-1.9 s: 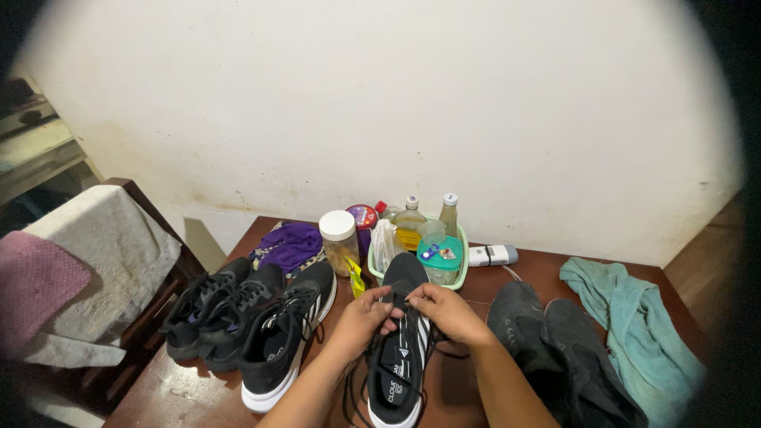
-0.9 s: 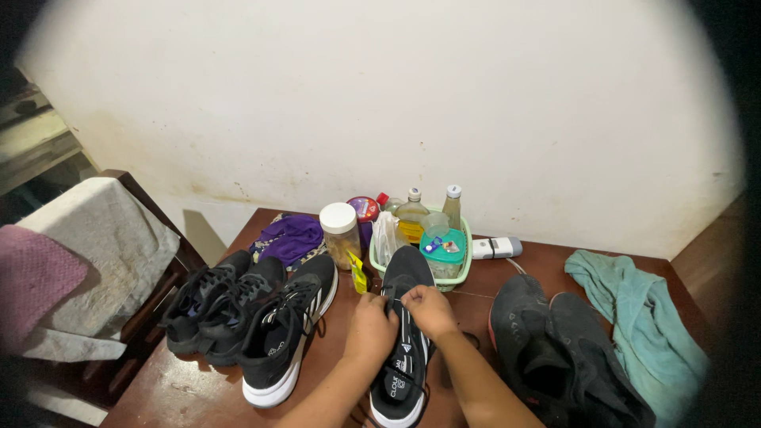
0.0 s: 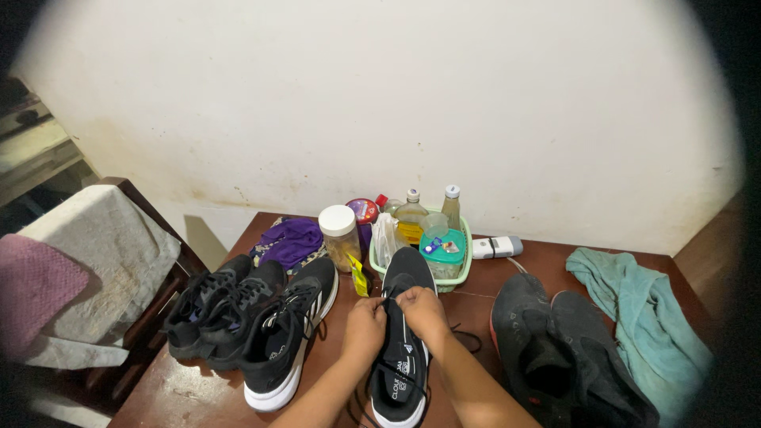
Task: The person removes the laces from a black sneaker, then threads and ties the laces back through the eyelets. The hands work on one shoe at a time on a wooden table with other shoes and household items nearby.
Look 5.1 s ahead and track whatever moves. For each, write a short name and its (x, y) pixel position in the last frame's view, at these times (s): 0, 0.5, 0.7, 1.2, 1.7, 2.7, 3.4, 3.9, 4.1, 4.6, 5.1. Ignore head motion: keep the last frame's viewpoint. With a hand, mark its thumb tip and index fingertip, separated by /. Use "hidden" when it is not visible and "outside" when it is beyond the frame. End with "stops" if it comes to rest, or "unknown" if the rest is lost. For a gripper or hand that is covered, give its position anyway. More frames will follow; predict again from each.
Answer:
black shoelace: (390, 303) (388, 303) (388, 301) (381, 305) (368, 306) (375, 301) (361, 311) (382, 302) (380, 304) (361, 328) (378, 305)
left hand: (381, 307)/(381, 301) (381, 298)/(382, 303) (383, 295)/(384, 298) (375, 291)/(380, 291) (355, 295)/(348, 283) (366, 305)/(366, 286) (313, 279)/(307, 277) (377, 300)/(381, 292) (372, 295)/(372, 290) (318, 286)/(312, 281) (374, 303)/(375, 289)
right hand: (398, 297)/(404, 301) (395, 297)/(400, 298) (393, 297)/(397, 296) (395, 317)/(389, 285) stops

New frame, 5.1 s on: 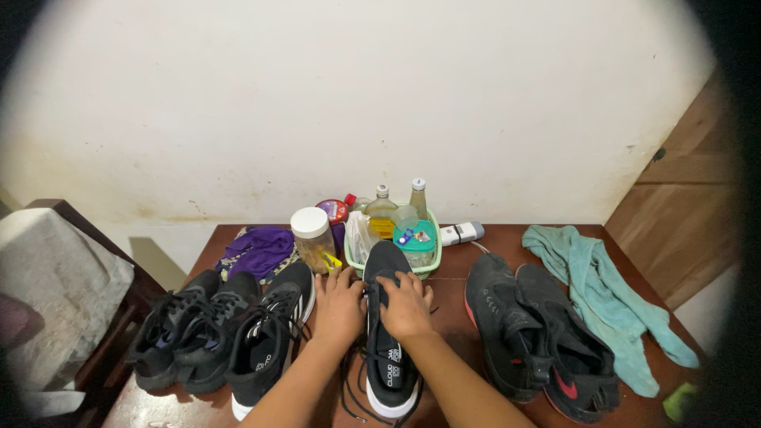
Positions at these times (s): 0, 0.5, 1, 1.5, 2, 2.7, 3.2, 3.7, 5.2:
black shoelace: (367, 303) (364, 324) (384, 299) (372, 298) (371, 303) (394, 305) (405, 328) (403, 339) (438, 329)
left hand: (363, 302)/(363, 288) (342, 299)/(336, 285) (385, 315)/(365, 301) (388, 325)/(366, 311) (390, 329)/(369, 311) (388, 327)/(367, 303) (390, 328)/(386, 324) (390, 336)/(376, 310) (417, 319)/(418, 299)
right hand: (380, 311)/(380, 280) (379, 312)/(381, 282) (391, 310)/(406, 282) (369, 292)/(367, 283) (369, 295)/(371, 285) (401, 307)/(404, 312) (412, 346)/(418, 349) (401, 373)/(406, 368) (470, 313)/(466, 332)

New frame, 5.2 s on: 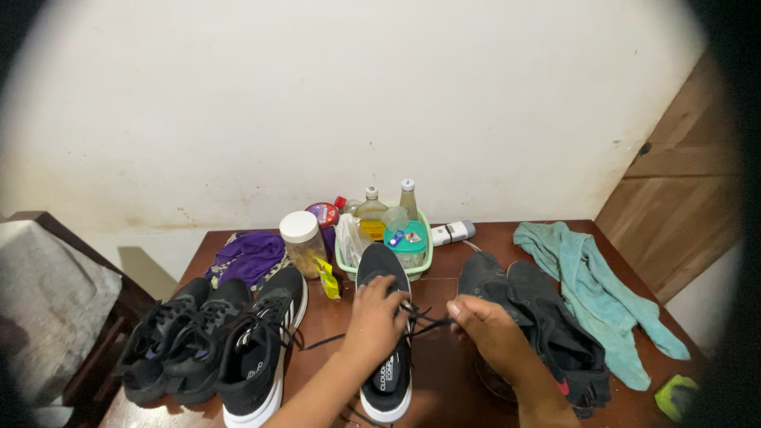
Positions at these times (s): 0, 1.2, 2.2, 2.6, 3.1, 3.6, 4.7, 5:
black shoelace: (423, 323) (410, 242) (414, 229) (411, 218) (398, 220) (396, 244) (399, 263) (400, 268)
left hand: (405, 314)/(405, 294) (404, 264)/(398, 261) (383, 258)/(377, 256) (397, 211)/(395, 206) (378, 218)/(378, 213) (383, 262)/(375, 238) (386, 262)/(388, 257) (388, 267)/(386, 248)
right hand: (456, 306)/(453, 326) (442, 214)/(439, 225) (444, 199)/(440, 213) (427, 221)/(426, 217) (416, 220)/(408, 234) (407, 236)/(403, 249) (408, 259)/(405, 269) (405, 263)/(407, 271)

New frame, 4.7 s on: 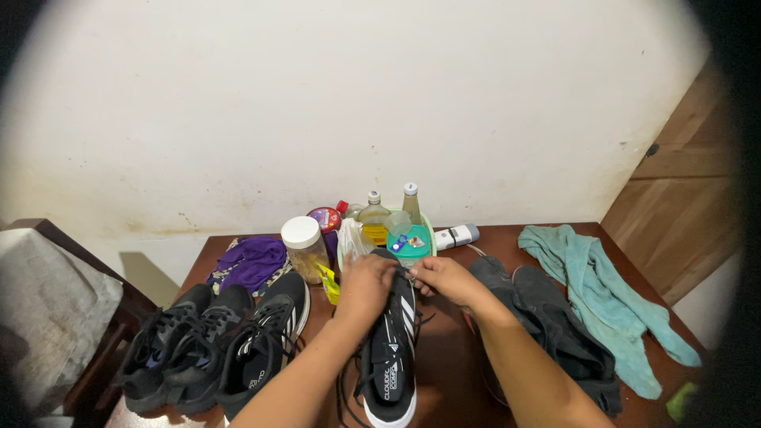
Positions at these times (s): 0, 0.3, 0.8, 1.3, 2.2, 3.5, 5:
black shoelace: (404, 273) (405, 278) (398, 283) (387, 303) (398, 301) stops
left hand: (391, 272)/(393, 267) (392, 278)/(390, 259) (392, 284)/(390, 280) (380, 300)/(378, 300) (390, 299)/(386, 302) (393, 307)/(391, 306) (397, 303)/(392, 305)
right hand: (413, 269)/(410, 279) (410, 273)/(412, 281) (402, 275)/(404, 285) (387, 312)/(405, 301) (407, 303)/(406, 307) (407, 305)/(404, 304) (410, 309)/(408, 304)

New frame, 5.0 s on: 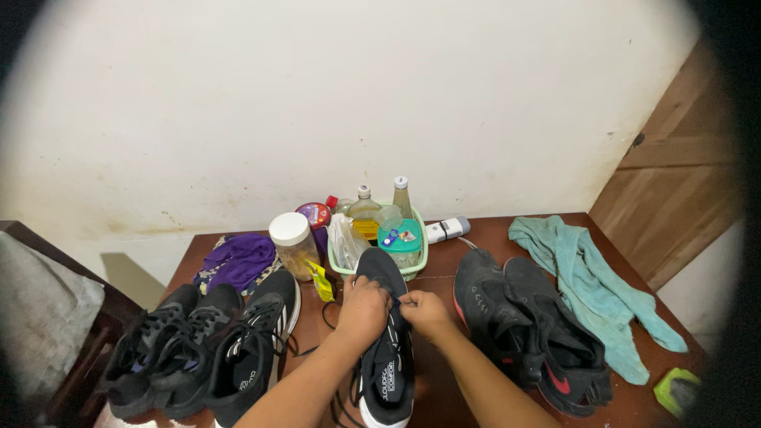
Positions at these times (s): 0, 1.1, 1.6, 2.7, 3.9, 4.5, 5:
black shoelace: (395, 302) (401, 296) (391, 300) (398, 305) (392, 305) (407, 312) (394, 304)
left hand: (389, 301)/(384, 303) (387, 321)/(356, 279) (384, 322)/(350, 283) (383, 323)/(346, 284) (381, 323)/(342, 285) stops
right hand: (403, 306)/(400, 301) (428, 282)/(426, 280) (405, 293)/(407, 290) (411, 309)/(414, 299) (396, 306)/(405, 305) (431, 314)/(436, 303) (401, 304)/(408, 304)

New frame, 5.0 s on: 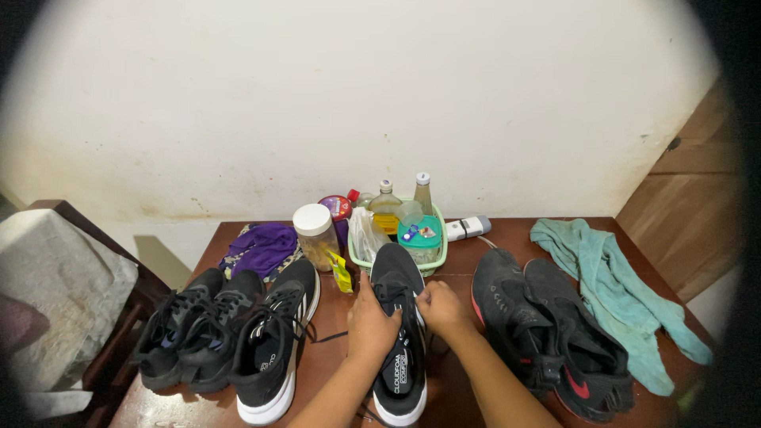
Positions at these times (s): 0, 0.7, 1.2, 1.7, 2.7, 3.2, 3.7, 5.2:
black shoelace: (411, 297) (407, 297) (399, 292) (386, 297) (412, 299) (427, 307) (412, 301) (404, 304)
left hand: (400, 312)/(359, 274) (397, 308)/(365, 269) (385, 307)/(357, 276) (389, 312)/(359, 276) (391, 312)/(361, 276) (390, 314)/(361, 277) (393, 322)/(363, 281) (375, 326)/(362, 290)
right hand: (419, 297)/(426, 298) (413, 303)/(414, 292) (404, 293)/(409, 284) (385, 285)/(387, 281) (417, 300)/(421, 302) (442, 302)/(446, 307) (421, 305)/(423, 295) (417, 341)/(422, 311)

